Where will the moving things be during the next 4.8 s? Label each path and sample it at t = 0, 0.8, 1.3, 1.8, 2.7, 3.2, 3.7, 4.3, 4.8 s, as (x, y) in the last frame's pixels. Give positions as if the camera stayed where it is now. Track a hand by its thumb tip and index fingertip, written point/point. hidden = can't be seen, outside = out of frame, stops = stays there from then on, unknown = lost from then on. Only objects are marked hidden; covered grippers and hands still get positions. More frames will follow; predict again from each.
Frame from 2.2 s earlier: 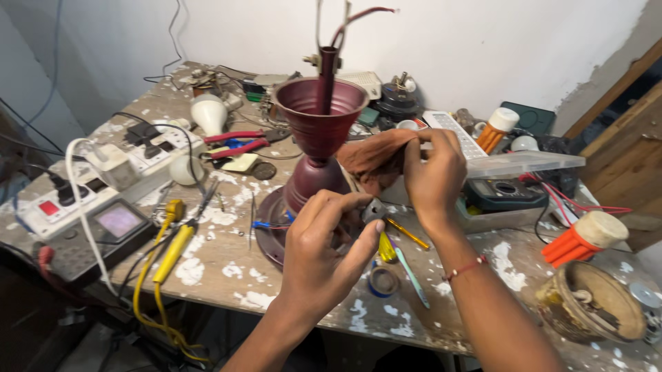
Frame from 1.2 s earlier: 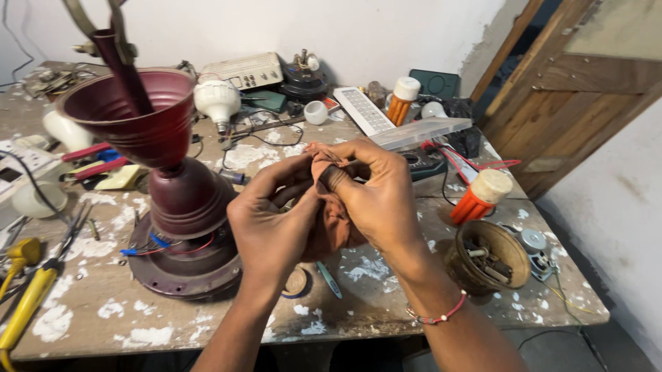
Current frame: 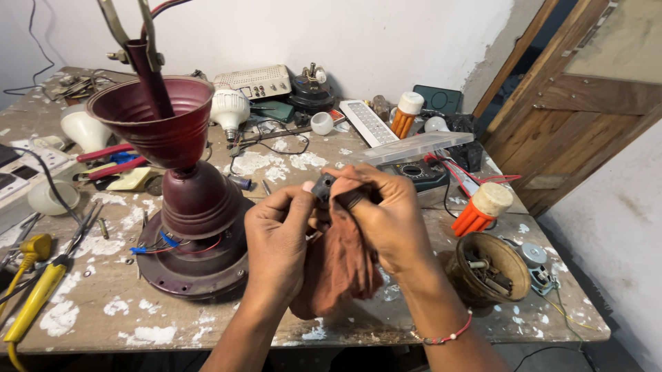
reddish-brown cloth rag: (336, 258) (284, 111) (239, 162) stops
small black rubber bushing: (324, 188) (146, 187) (102, 182) (118, 126) outside outside outside outside outside
left hand: (308, 188)/(322, 198) (42, 188)/(75, 188) outside outside outside outside outside outside outside
right hand: (335, 184)/(329, 176) (235, 57)/(231, 25) (86, 145)/(79, 133) outside outside outside outside outside outside

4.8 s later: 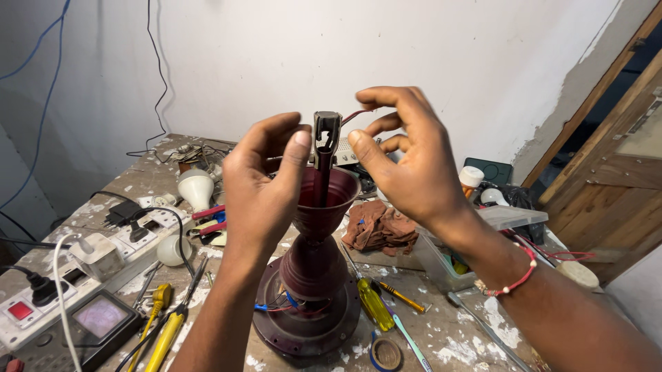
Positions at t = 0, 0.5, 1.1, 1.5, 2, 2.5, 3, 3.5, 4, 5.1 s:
small black rubber bushing: (327, 122) (327, 122) (327, 122) (327, 122) (327, 122) (327, 122) (327, 122) (327, 122) (354, 137) (365, 144)
maroon ceiling fan motor with downrod and canopies: (316, 239) (316, 239) (316, 239) (316, 239) (316, 239) (316, 239) (316, 239) (316, 239) (336, 249) (339, 254)
metal bolt: (210, 278) hidden hidden hidden (190, 275) (218, 272) (389, 210) (389, 145) (381, 138) (383, 147)
left hand: (303, 136)/(297, 119) (148, 249)/(147, 241) (127, 307)/(120, 301) (120, 308)/(112, 303) (129, 312)/(122, 306) (172, 315)/(191, 309) (304, 245)/(298, 225) (371, 159)/(351, 133) (365, 153)/(356, 136) (378, 166)/(370, 146)
right hand: (353, 135)/(359, 97) (247, 315)/(242, 283) (167, 315)/(174, 293) (181, 299)/(192, 290) (169, 292)/(173, 279) (186, 308)/(188, 294) (408, 249)/(415, 232) (421, 159)/(426, 149) (406, 145)/(412, 137) (408, 152)/(402, 153)

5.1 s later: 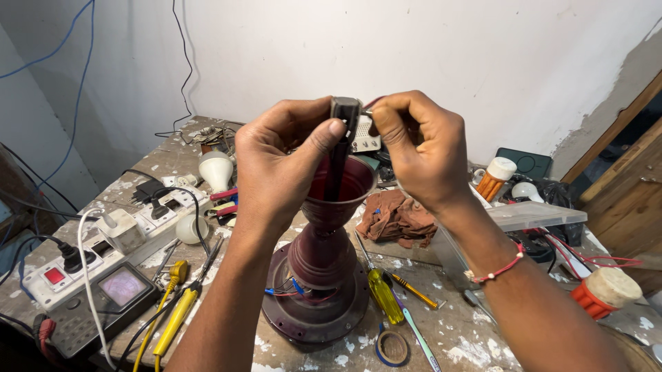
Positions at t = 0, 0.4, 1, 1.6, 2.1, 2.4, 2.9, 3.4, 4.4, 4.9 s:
metal bolt: (366, 113) (354, 109) (356, 110) (334, 108) stops
small metal washer: hidden hidden hidden hidden hidden hidden hidden hidden (154, 284) (216, 187)
left hand: (340, 125)/(335, 104) (348, 124)/(340, 101) (321, 111)/(324, 105) (307, 128)/(308, 114) (168, 228)/(165, 216) (147, 281)/(138, 268) (130, 302)/(126, 285) (129, 315)/(126, 297) (150, 298)/(142, 285) (221, 196)/(220, 183)
right hand: (374, 110)/(372, 113) (376, 113)/(380, 114) (368, 128)/(365, 115) (369, 145)/(370, 125) (305, 248)/(302, 239) (185, 329)/(177, 318) (195, 317)/(194, 314) (156, 327)/(162, 321) (176, 284)/(185, 281) (305, 201)/(304, 191)

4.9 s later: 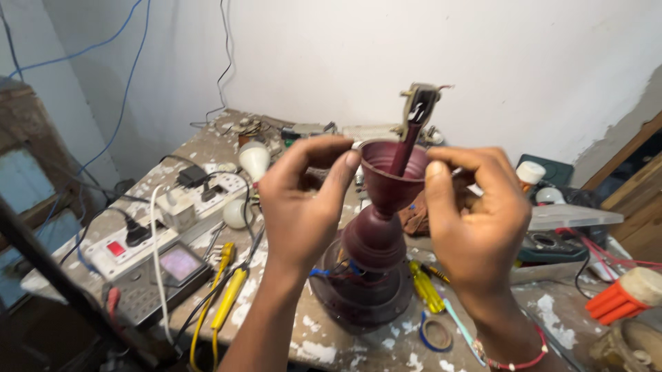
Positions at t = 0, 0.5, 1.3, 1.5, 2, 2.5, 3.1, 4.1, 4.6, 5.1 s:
small black rubber bushing: (423, 95) (417, 92) (406, 88) (404, 88) (392, 83) (405, 79) (439, 97) stops
maroon ceiling fan motor with downrod and canopies: (384, 213) (382, 209) (371, 212) (371, 211) (367, 206) (372, 200) (392, 205) stops
metal bolt: (418, 94) (411, 90) (393, 88) (391, 90) (380, 83) (393, 77) (430, 88) stops
small metal washer: (357, 148) (411, 82) (401, 76) (396, 81) (389, 76) (397, 73) (433, 87) hidden hidden hidden
left hand: (352, 158)/(348, 147) (405, 92)/(401, 78) (400, 86)/(393, 70) (395, 89)/(389, 73) (382, 96)/(371, 77) (389, 83)/(385, 79) (363, 120)/(358, 109) (252, 258)/(245, 246) (253, 263)/(247, 248) (273, 261)/(272, 244)
right hand: (435, 163)/(435, 154) (439, 92)/(441, 72) (433, 89)/(433, 82) (419, 95)/(426, 84) (409, 92)/(415, 82) (417, 89)/(424, 78) (454, 115)/(467, 95) (295, 295)/(285, 283) (286, 287)/(281, 275) (288, 255)/(291, 245)

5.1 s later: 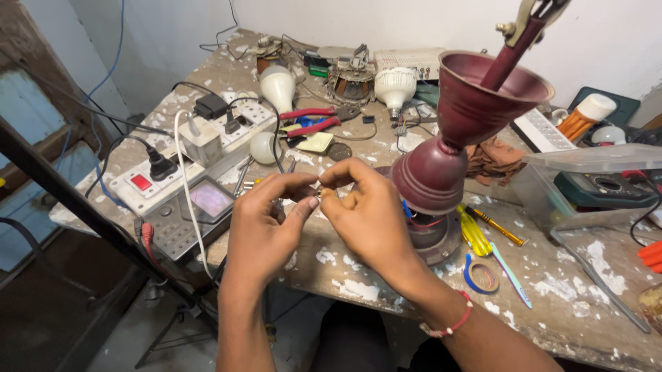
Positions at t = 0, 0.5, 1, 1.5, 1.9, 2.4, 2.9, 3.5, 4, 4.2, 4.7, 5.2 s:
small black rubber bushing: (548, 6) (548, 6) outside outside outside outside outside outside outside outside stops
maroon ceiling fan motor with downrod and canopies: (448, 147) (448, 147) (455, 136) (439, 134) (443, 139) (444, 137) (434, 136) (432, 133) (438, 134) stops
small metal hex nut: (319, 193) (429, 142) outside outside outside outside outside outside outside outside outside outside
left hand: (312, 202)/(310, 183) (424, 149)/(419, 138) outside outside outside outside outside outside outside outside outside outside
right hand: (326, 196)/(328, 185) (456, 152)/(458, 133) outside outside outside outside outside outside outside outside stops

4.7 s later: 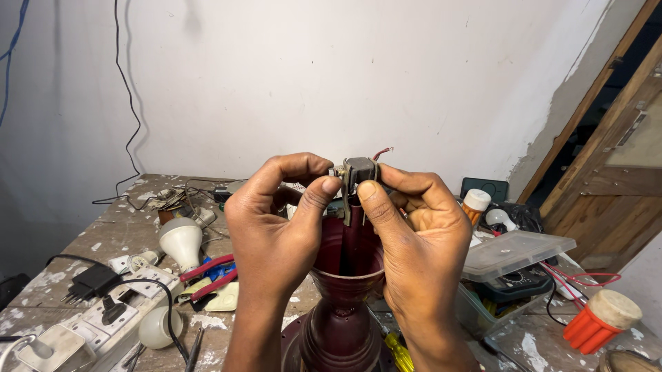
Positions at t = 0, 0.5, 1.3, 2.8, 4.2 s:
maroon ceiling fan motor with downrod and canopies: (344, 307) (345, 309) (345, 310) (333, 317) (333, 319)
small metal hex nut: (333, 172) (333, 176) (334, 176) (335, 185) (329, 188)
left hand: (333, 176)/(326, 165) (340, 190)/(318, 148) (325, 179)/(314, 149) (346, 194)/(322, 178) (334, 194)/(316, 179)
right hand: (370, 191)/(380, 174) (370, 191)/(380, 174) (370, 192)/(381, 172) (369, 187)/(369, 175) (364, 191)/(363, 178)

